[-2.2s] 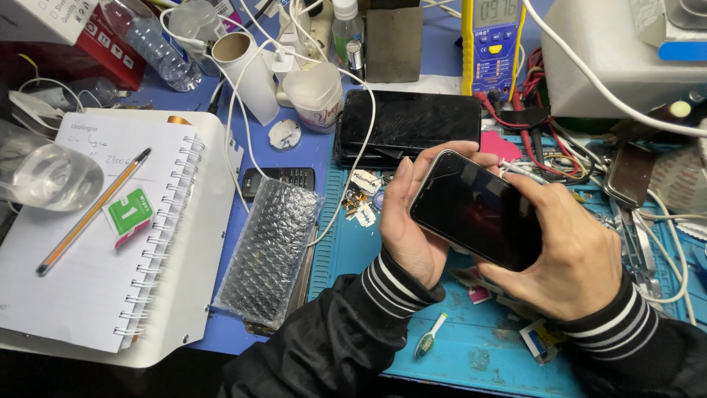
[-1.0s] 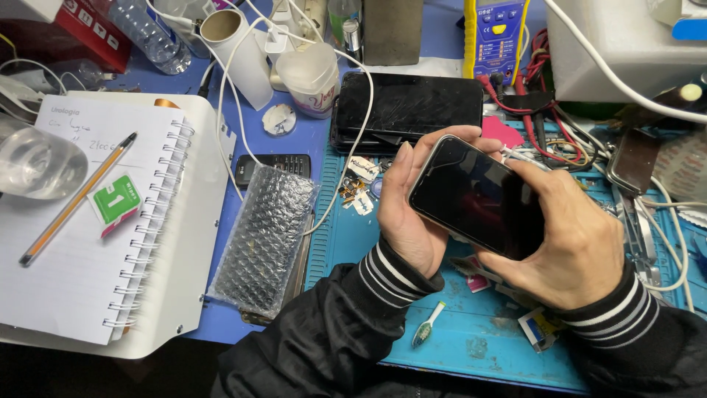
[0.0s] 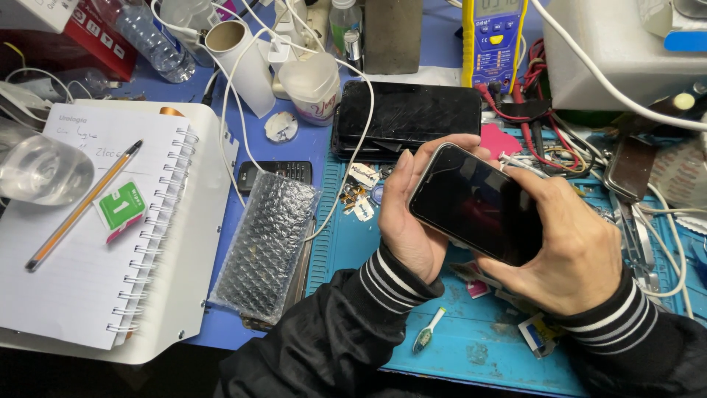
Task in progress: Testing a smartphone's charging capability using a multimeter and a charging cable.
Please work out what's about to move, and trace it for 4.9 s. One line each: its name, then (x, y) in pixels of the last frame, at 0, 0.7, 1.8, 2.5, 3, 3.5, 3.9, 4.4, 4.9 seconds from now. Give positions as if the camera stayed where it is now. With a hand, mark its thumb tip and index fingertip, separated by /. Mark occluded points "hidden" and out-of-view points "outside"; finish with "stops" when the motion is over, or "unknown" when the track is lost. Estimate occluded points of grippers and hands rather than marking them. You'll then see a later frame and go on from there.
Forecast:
black smartphone with silver rim: (478, 205) (476, 206) (477, 206) (480, 209) (483, 205) (408, 179) (407, 184) (402, 186) (413, 188)
white charging cable: hidden hidden hidden hidden hidden (492, 208) (493, 213) (487, 218) (494, 224)
left hand: (405, 155)/(470, 139) (405, 154)/(471, 140) (401, 153)/(471, 142) (400, 155)/(473, 144) (456, 181)/(494, 149) (355, 154)/(397, 131) (344, 158)/(388, 133) (347, 164)/(388, 128) (353, 161)/(400, 127)
right hand: (489, 255)/(510, 165) (488, 255)/(508, 166) (488, 255)/(510, 166) (491, 262)/(511, 168) (490, 255)/(533, 153) (478, 243)/(515, 168) (506, 225)/(508, 207) (499, 228)/(499, 211) (494, 236)/(499, 213)

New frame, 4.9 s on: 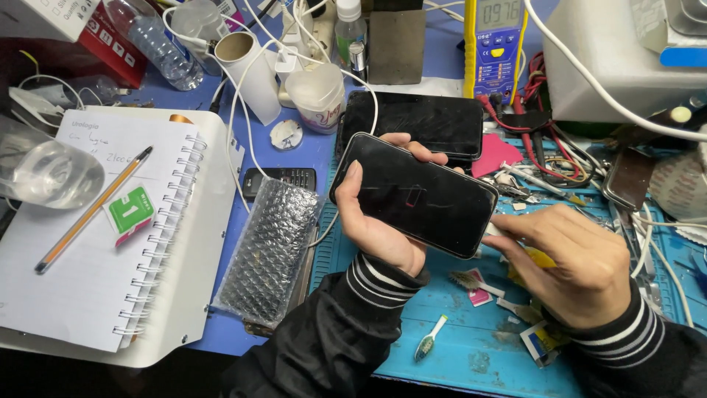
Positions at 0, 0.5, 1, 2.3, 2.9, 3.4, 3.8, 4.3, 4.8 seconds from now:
white charging cable: (494, 230) (491, 230) (514, 214) hidden hidden hidden hidden hidden hidden
left hand: (355, 167)/(401, 135) (337, 161)/(384, 130) (334, 158)/(382, 126) (341, 163)/(399, 129) stops
right hand: (494, 242)/(498, 220) (494, 246)/(499, 227) (517, 223)/(522, 204) (538, 224)/(525, 247) (545, 238)/(536, 257) (548, 251)/(537, 265) (553, 243)/(538, 274) (557, 236)/(550, 278) (553, 241)/(554, 278)

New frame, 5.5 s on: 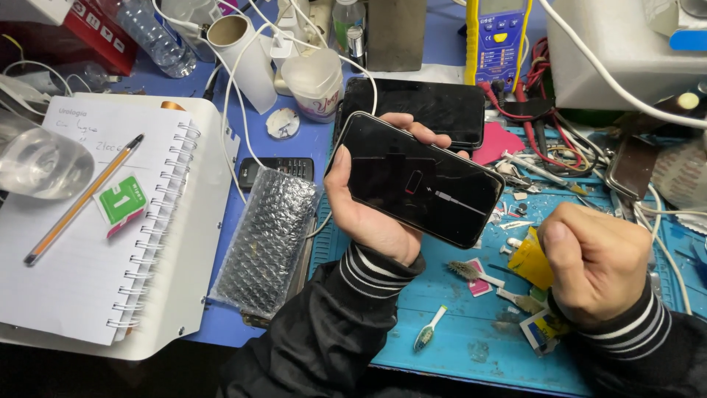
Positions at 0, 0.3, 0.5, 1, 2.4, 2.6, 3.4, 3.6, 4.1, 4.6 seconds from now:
left hand: (343, 152)/(405, 118) (342, 152)/(405, 118) (342, 150)/(402, 117) (342, 152)/(405, 118) (341, 150)/(398, 122) (344, 150)/(401, 124) (342, 150)/(400, 123) (343, 154)/(401, 121) (358, 162)/(404, 130) (357, 159)/(410, 122)
right hand: (552, 226)/(548, 253) (548, 220)/(551, 254) (553, 225)/(538, 245) (523, 215)/(525, 207) (507, 234)/(517, 214) (508, 235)/(520, 214) (506, 232)/(516, 215) (502, 231)/(511, 214) (498, 238)/(508, 217) (494, 240)/(516, 209)

